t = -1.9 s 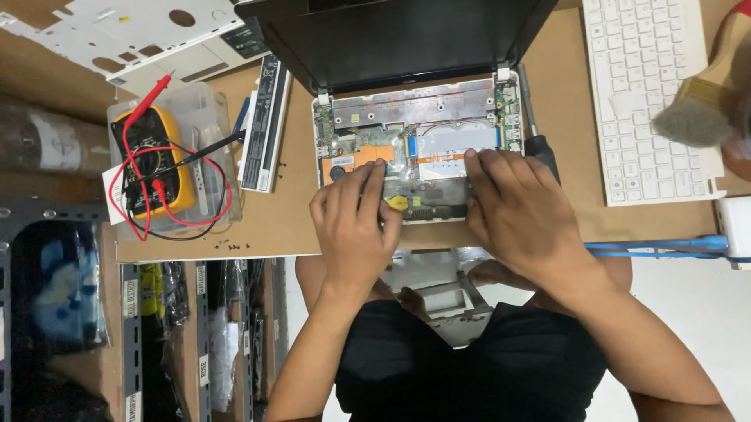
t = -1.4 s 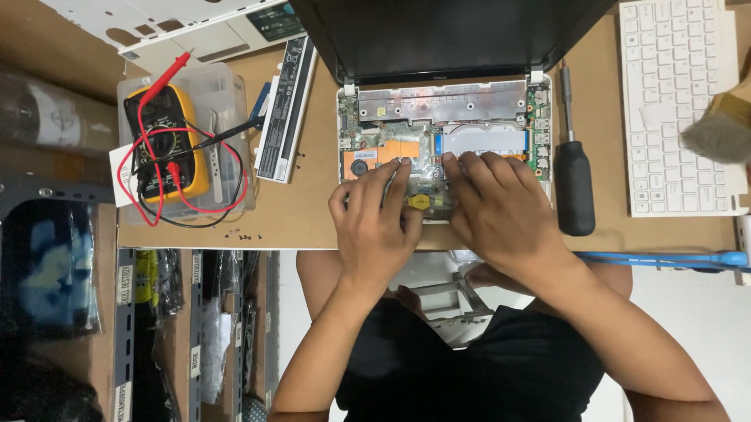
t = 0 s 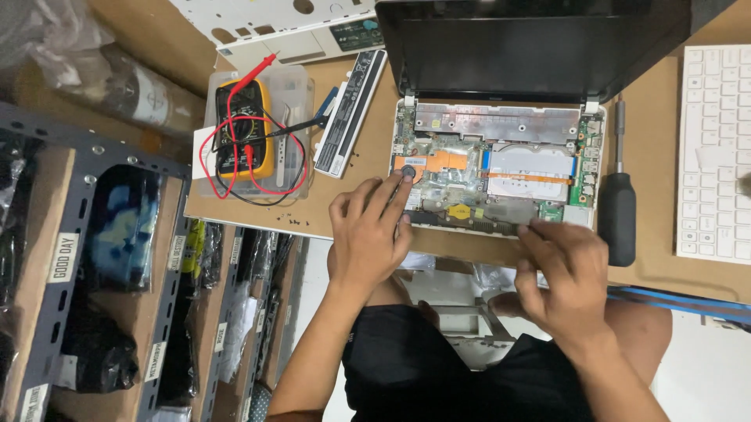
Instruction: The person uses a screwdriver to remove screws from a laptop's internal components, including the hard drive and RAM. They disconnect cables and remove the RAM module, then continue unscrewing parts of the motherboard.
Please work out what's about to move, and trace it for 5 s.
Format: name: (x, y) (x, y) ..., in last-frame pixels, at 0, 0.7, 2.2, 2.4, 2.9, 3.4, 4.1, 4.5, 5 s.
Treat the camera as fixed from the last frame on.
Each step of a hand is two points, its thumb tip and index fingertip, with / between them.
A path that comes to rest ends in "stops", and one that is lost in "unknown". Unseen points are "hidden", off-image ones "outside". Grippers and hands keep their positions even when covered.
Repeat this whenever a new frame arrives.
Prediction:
left hand: (402, 216)/(409, 181) (407, 213)/(418, 178) (425, 209)/(421, 167) (438, 237)/(419, 193) (429, 257)/(409, 222) (456, 250)/(442, 218) (518, 260)/(525, 232) (529, 247)/(555, 218) (518, 234)/(522, 219)
right hand: (526, 254)/(523, 232) (598, 357)/(608, 349) (605, 342)/(608, 333) (607, 345)/(609, 336) (608, 346)/(612, 339) (606, 346)/(607, 336) (605, 342)/(607, 335) stops

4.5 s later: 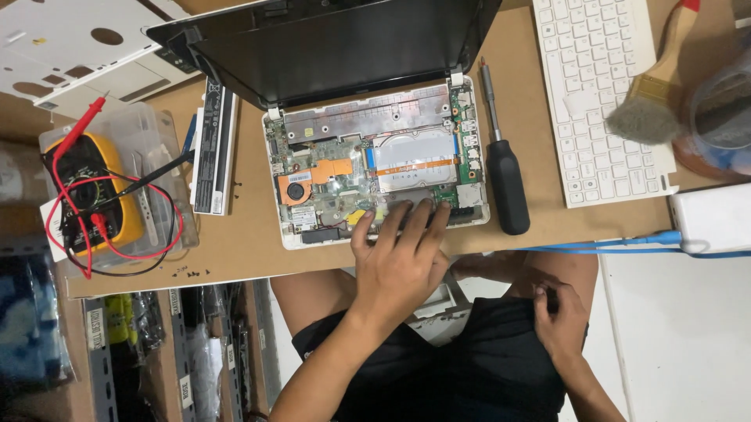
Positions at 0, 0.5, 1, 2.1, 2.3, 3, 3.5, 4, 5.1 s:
left hand: (431, 241)/(445, 208) (418, 230)/(417, 215) (359, 265)/(345, 252) (303, 219)/(305, 208) (296, 205)/(303, 203) (281, 249)/(279, 236) (291, 248)/(300, 231) (307, 252)/(305, 218) (229, 248)/(186, 220)

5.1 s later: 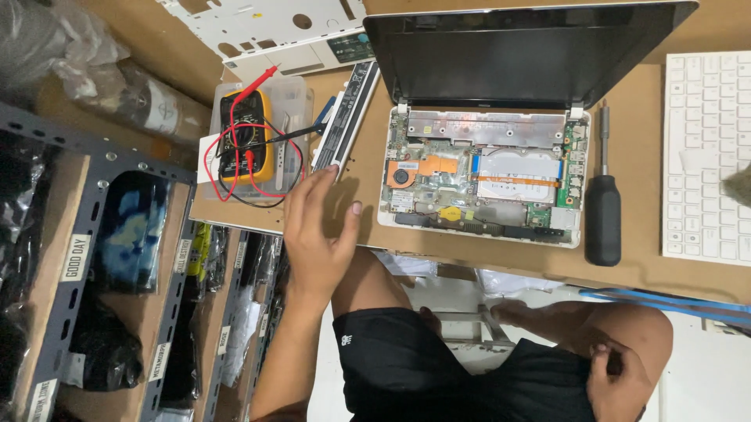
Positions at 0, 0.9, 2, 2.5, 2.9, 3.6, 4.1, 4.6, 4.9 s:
left hand: (352, 202)/(331, 170) (375, 298)/(383, 272) (363, 279)/(374, 266) (363, 279)/(376, 267) (363, 278)/(375, 266) (364, 278)/(376, 265) (364, 277)/(376, 265) (364, 279)/(374, 265) (344, 222)/(340, 215)
right hand: (606, 346)/(607, 343) (581, 368)/(581, 334) (602, 356)/(587, 335) stops

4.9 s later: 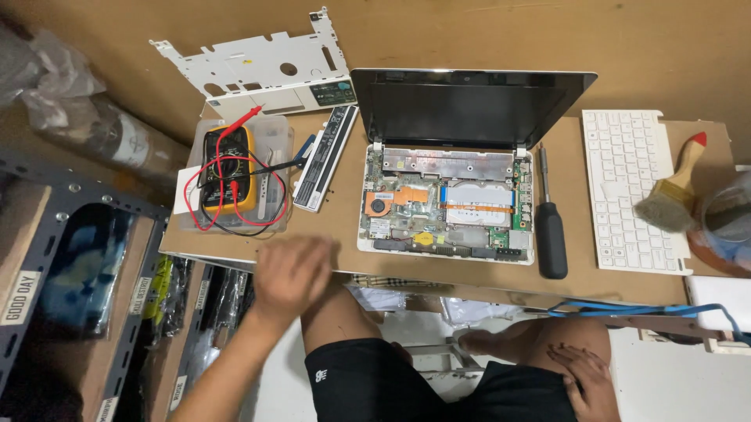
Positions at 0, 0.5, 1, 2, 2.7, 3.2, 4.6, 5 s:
blue RAM module: (305, 147) hidden hidden (341, 198) (345, 196) (348, 195) hidden hidden
left hand: (327, 248)/(324, 242) (287, 140)/(298, 141) (305, 131)/(308, 126) (338, 206)/(340, 183) (352, 207)/(353, 197) (355, 209)/(356, 200) (436, 189)/(439, 200) (429, 198)/(437, 201)
right hand: (565, 373)/(549, 352) (572, 379)/(557, 358) (574, 381)/(557, 360) (554, 294)/(576, 280) (559, 238)/(572, 227) (558, 239)/(570, 229) stops

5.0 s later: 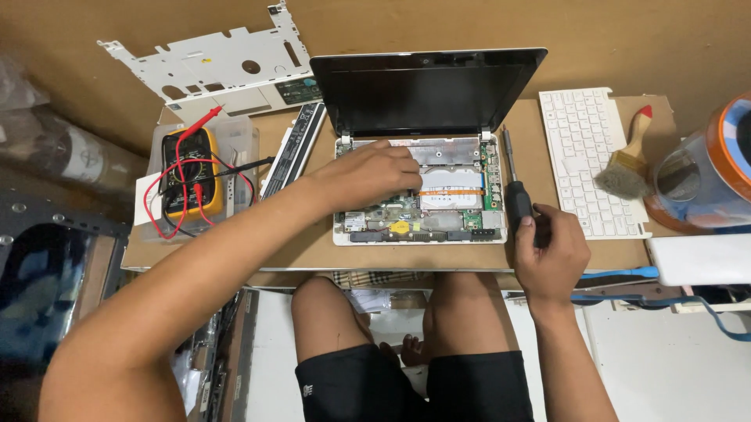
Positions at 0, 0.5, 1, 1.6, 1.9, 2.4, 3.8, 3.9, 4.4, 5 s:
black-handled screwdriver: (516, 190) (516, 190) (516, 190) (516, 190) (516, 190) (516, 190) (576, 174) (575, 183) (537, 189) (529, 188)
white ribbon cable with blue ends and orange strip: (449, 182) (452, 181) (448, 183) (438, 181) (449, 180) (495, 175) (463, 175) (461, 175) stops
left hand: (404, 186)/(411, 188) (407, 186)/(415, 196) (389, 172)/(400, 152) (380, 165)/(385, 143) (377, 166)/(379, 143) (441, 197)/(448, 159) (457, 194)/(467, 161) (451, 191)/(461, 153) (445, 190)/(454, 150) (445, 189)/(455, 152)
right hand: (529, 217)/(537, 207) (533, 216)/(538, 208) (511, 207)/(517, 191) (447, 196)/(439, 176) (452, 199)/(445, 184) (498, 189)/(493, 179) (611, 180)/(642, 155) (613, 179)/(647, 158) (550, 184)/(575, 162) (538, 184)/(563, 162)

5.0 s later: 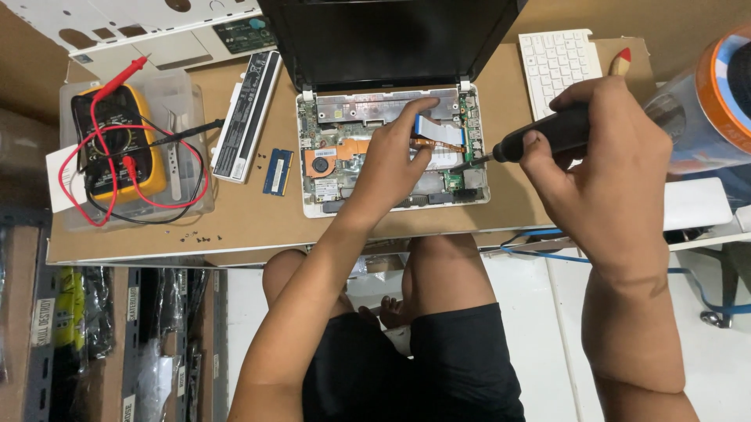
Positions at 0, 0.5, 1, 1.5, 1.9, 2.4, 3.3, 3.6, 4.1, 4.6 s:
black-handled screwdriver: (528, 141) (503, 140) (494, 141) (500, 138) (499, 143) (506, 138) (516, 135) (510, 137) (517, 138) (544, 135)
white ribbon cable with blue ends and orange strip: (439, 132) (429, 133) (395, 136) stops
left hand: (427, 147)/(437, 104) (411, 145)/(420, 81) (479, 159)/(488, 154) (490, 165)/(473, 146) (498, 170)/(475, 145) (494, 169)/(479, 143) (486, 169)/(477, 148) (490, 171)/(480, 142) (476, 162)/(480, 139) (454, 165)/(461, 130)
right hand: (537, 135)/(565, 108) (505, 147)/(528, 124) (497, 111)/(536, 102) (521, 125)/(520, 119) (503, 115)/(523, 108) (527, 122)/(528, 110) (525, 142)/(505, 104) (521, 128)/(531, 109) (543, 145)/(510, 108) (561, 103)/(574, 99)

